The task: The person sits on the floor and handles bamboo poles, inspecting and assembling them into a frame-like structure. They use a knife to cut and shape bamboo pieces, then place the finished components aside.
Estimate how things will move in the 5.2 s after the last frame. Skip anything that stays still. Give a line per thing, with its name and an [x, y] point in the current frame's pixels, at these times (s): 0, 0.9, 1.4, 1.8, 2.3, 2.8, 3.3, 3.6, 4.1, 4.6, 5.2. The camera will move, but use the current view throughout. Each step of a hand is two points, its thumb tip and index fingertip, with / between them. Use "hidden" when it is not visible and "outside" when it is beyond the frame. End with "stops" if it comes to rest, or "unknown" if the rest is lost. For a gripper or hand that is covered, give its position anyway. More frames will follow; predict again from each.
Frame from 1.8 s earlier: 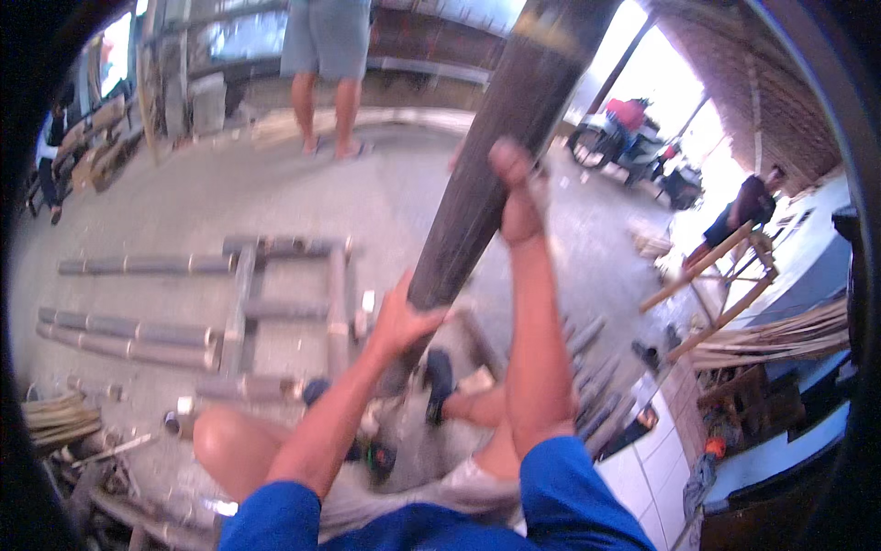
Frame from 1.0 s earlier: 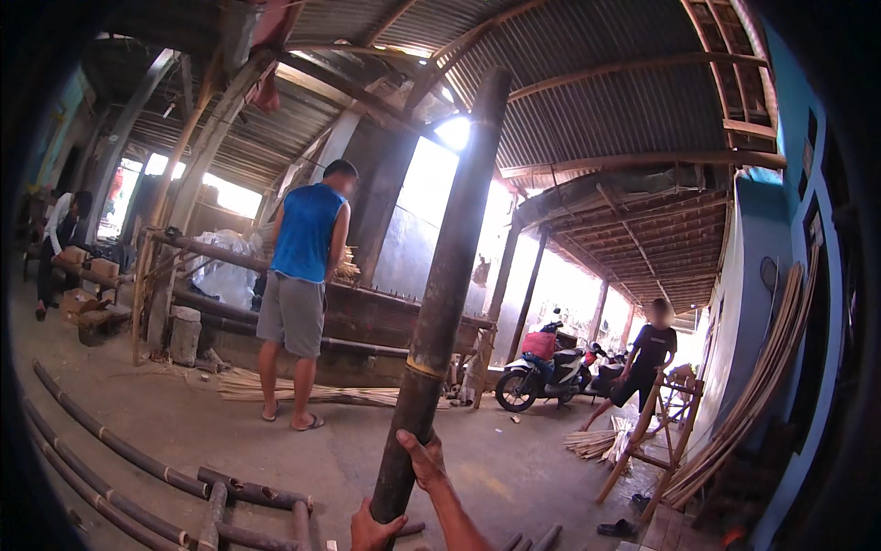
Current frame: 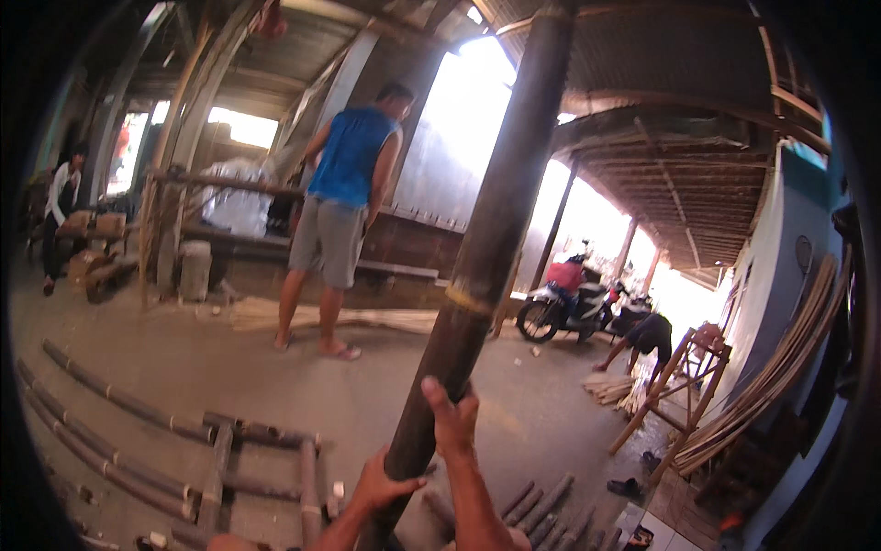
long dark bamboo pole: [475, 282] [454, 277] [439, 367] [421, 424] [428, 432] [405, 430] [402, 410] [388, 390] [444, 464] [432, 460] [441, 91]
short thick bamboo piece: [455, 521] [455, 521] [455, 521] [455, 521] [455, 521] [455, 521] [455, 521] [455, 521] [447, 524] [477, 400] [568, 85]
left hand: [427, 478]/[404, 447] [418, 485]/[390, 463] [434, 474]/[406, 444] [429, 477]/[403, 447] [435, 482]/[412, 452] [415, 486]/[391, 454] [391, 417]/[363, 384] [406, 333]/[385, 315] [413, 404]/[387, 380] [408, 405]/[379, 388] [499, 119]/[432, 104]
right hand: [428, 383]/[435, 370] [413, 364]/[429, 361] [452, 321]/[450, 313] [468, 337]/[450, 316] [459, 363]/[436, 340] [426, 362]/[417, 340] [415, 397]/[405, 365] [459, 482]/[473, 478] outside/[472, 548] [484, 427]/[478, 436] [590, 124]/[582, 120]

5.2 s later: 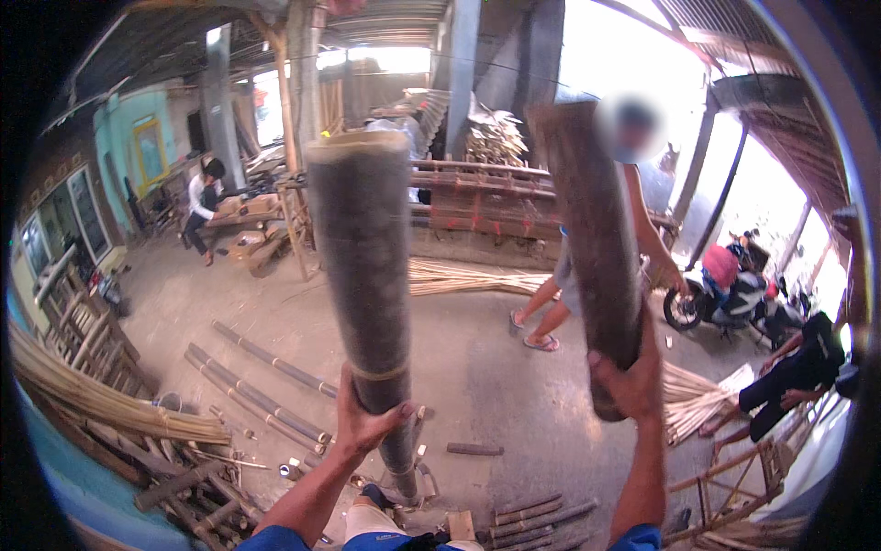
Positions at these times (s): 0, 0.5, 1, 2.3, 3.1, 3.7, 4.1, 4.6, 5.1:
long dark bamboo pole: [376, 351] [408, 342] [412, 358] [428, 363] [402, 371] [344, 372] [289, 408] [439, 456] [408, 481]
short thick bamboo piece: [595, 255] [686, 54] [705, 37] [694, 52] [673, 94] [583, 186] [527, 491] [494, 535] [495, 499]
left hand: [407, 404]/[375, 360] [419, 373]/[382, 338] [425, 379]/[383, 338] [433, 393]/[387, 348] [422, 401]/[386, 370] [393, 404]/[361, 377] [382, 467]/[362, 449] [380, 504]/[367, 479] [389, 501]/[387, 460]
right hand: [591, 351]/[632, 285] [645, 45]/[624, 8] [610, 137]/outside [661, 131]/[640, 40] [617, 192]/[613, 75] [624, 325]/[647, 216] [516, 504]/[528, 497] [483, 544]/[501, 543] [483, 511]/[505, 506]

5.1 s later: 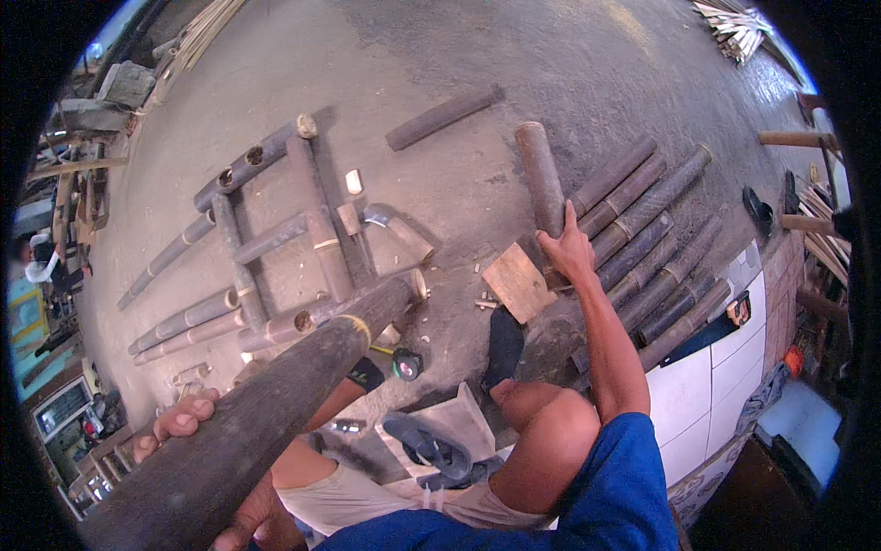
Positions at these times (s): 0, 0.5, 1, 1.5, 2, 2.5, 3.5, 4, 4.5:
long dark bamboo pole: [248, 427] [235, 414] [160, 197] [175, 146] [179, 258] [166, 325] [402, 117] [402, 117] [192, 167]
short thick bamboo piece: [544, 193] [527, 168] [536, 226] [511, 172] [536, 210] stops
curved knife with wooden handle: [399, 230] [399, 230] [399, 230] [399, 224] [400, 219] [399, 217] [382, 304] [389, 293] [401, 322]
left hand: outside/[143, 430] [244, 437]/[198, 343] [279, 333]/[220, 283] [325, 309]/[277, 269] [372, 301]/[337, 276] [378, 331]/[344, 288] [379, 301]/[388, 299] [388, 292]/[386, 291] [360, 311]/[338, 286]
right hand: [539, 235]/[573, 204] [533, 225]/[557, 195] [504, 207]/[518, 164] [439, 217]/[450, 176] [418, 228]/[425, 217] [405, 227]/[416, 212] [390, 311]/[396, 312] [398, 299]/[395, 303] [406, 333]/[419, 330]

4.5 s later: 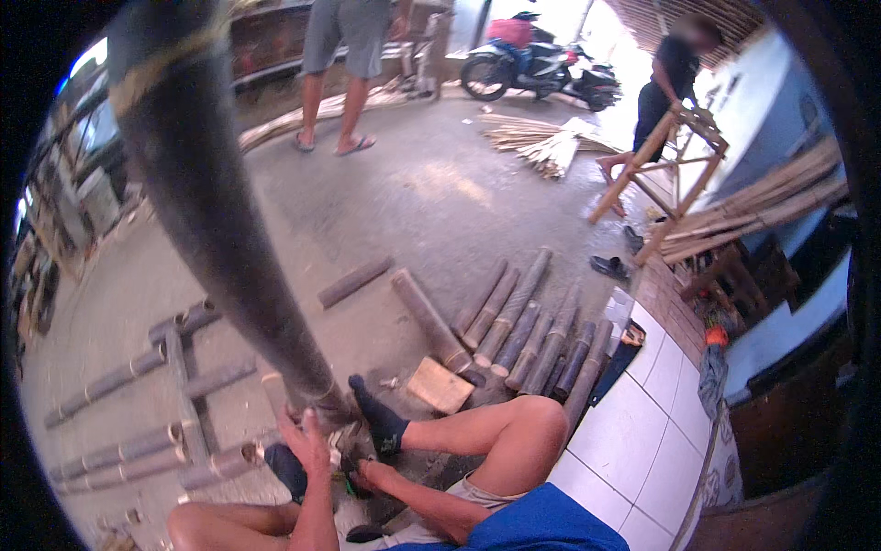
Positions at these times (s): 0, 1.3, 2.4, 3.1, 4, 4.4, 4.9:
long dark bamboo pole: [220, 234] [204, 188] [214, 175] [236, 181] [279, 182] [281, 177] [296, 175]
left hand: [310, 413]/[287, 401] [234, 308]/[260, 281] [235, 299]/[272, 283] [248, 308]/[279, 295] [270, 307]/[299, 303] [271, 305]/[301, 299] [287, 295]/[301, 296]
right hand: [351, 473]/[363, 472] [209, 285]/[226, 242] [222, 270]/[233, 235] [229, 270]/[242, 236] [254, 262]/[264, 232] [254, 260]/[263, 235] [268, 258]/[274, 235]

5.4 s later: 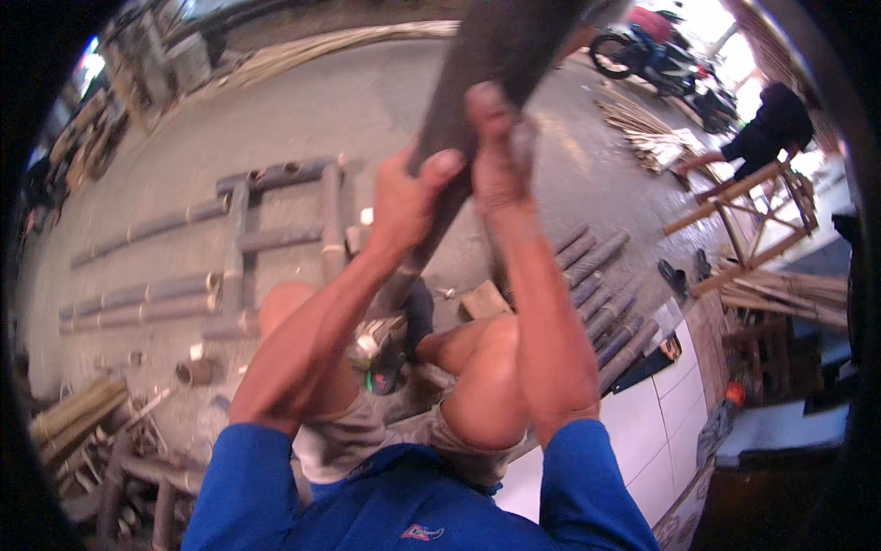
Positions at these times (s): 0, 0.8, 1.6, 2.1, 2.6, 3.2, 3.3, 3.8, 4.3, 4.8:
long dark bamboo pole: [475, 96] [410, 137] [478, 120] [475, 108] [377, 164] [282, 271] [271, 268] [232, 260] [204, 264] [156, 266]
left hand: [448, 158]/[439, 162] [419, 138]/[428, 153] [499, 155]/[479, 155] [496, 49]/[484, 74] [395, 205]/[342, 135] [268, 278]/[258, 243] [263, 286]/[251, 250] [314, 262]/[327, 273] [249, 259]/[263, 261] [242, 262]/[251, 269]
right hand: [465, 96]/[443, 105] [442, 67]/[428, 72] [548, 88]/[484, 81] outside unknown

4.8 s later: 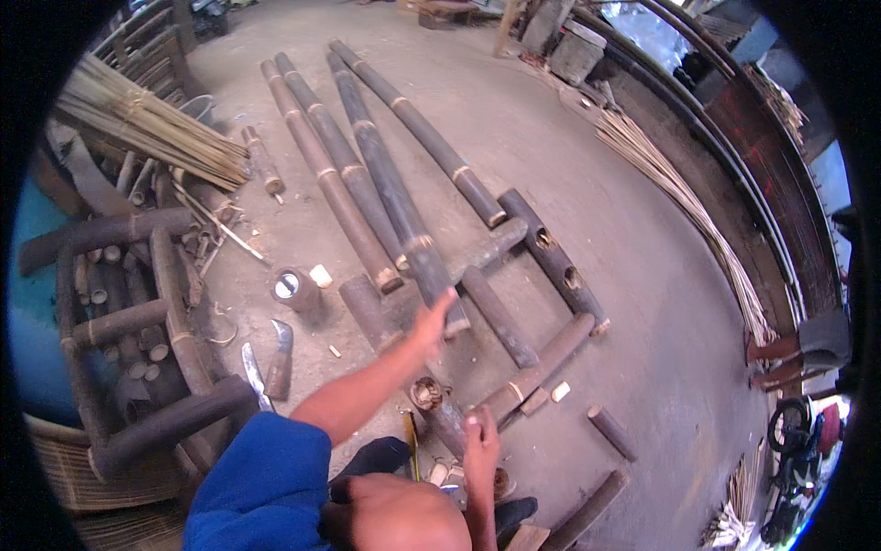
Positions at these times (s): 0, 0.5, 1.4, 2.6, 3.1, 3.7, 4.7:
long dark bamboo pole: [390, 186] [370, 139] stops
bamboo frame with holes: [498, 317] [498, 317] [511, 329] [587, 478] [605, 453] [709, 440] [655, 414]
left hand: [451, 291]/[446, 294] [424, 250]/[406, 236] [430, 310]/[415, 279] [669, 395]/[676, 378] [722, 363]/[715, 359] unknown
right hand: [473, 421]/[481, 411] [498, 456]/[502, 453] [535, 418]/[510, 413] outside outside outside unknown

